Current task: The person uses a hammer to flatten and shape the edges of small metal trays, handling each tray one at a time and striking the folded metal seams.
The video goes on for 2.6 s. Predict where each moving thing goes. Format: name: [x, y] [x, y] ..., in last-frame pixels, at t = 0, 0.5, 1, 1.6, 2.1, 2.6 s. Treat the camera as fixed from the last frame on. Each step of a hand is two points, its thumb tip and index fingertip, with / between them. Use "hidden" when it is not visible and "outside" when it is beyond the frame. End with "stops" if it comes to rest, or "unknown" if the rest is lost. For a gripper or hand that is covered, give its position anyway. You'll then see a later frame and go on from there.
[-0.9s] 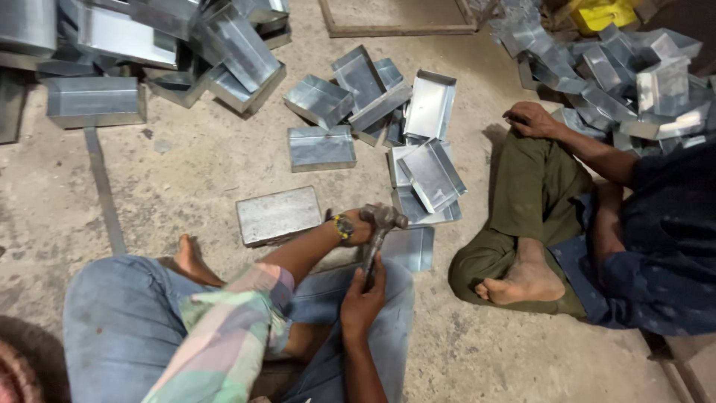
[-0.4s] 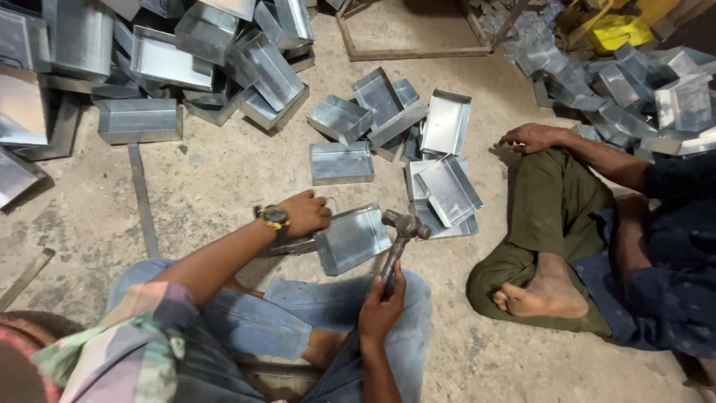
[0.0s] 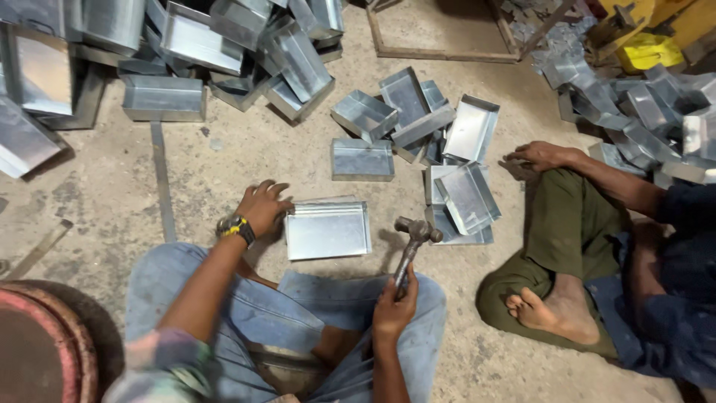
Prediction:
ball-peen hammer: [409, 253] [396, 249] [382, 245] [394, 232] [374, 239] [373, 226]
rectangular metal tray: [328, 231] [319, 225] [319, 224] [326, 195] [326, 210] [324, 223]
left hand: [280, 219]/[291, 210] [292, 216]/[287, 205] [310, 207]/[285, 178] [334, 193]/[321, 161] [333, 210]/[319, 173] [330, 226]/[319, 187]
right hand: [389, 279]/[407, 264] [380, 277]/[398, 260] [367, 277]/[387, 257] [374, 267]/[394, 246] [368, 268]/[382, 246] [373, 253]/[385, 236]

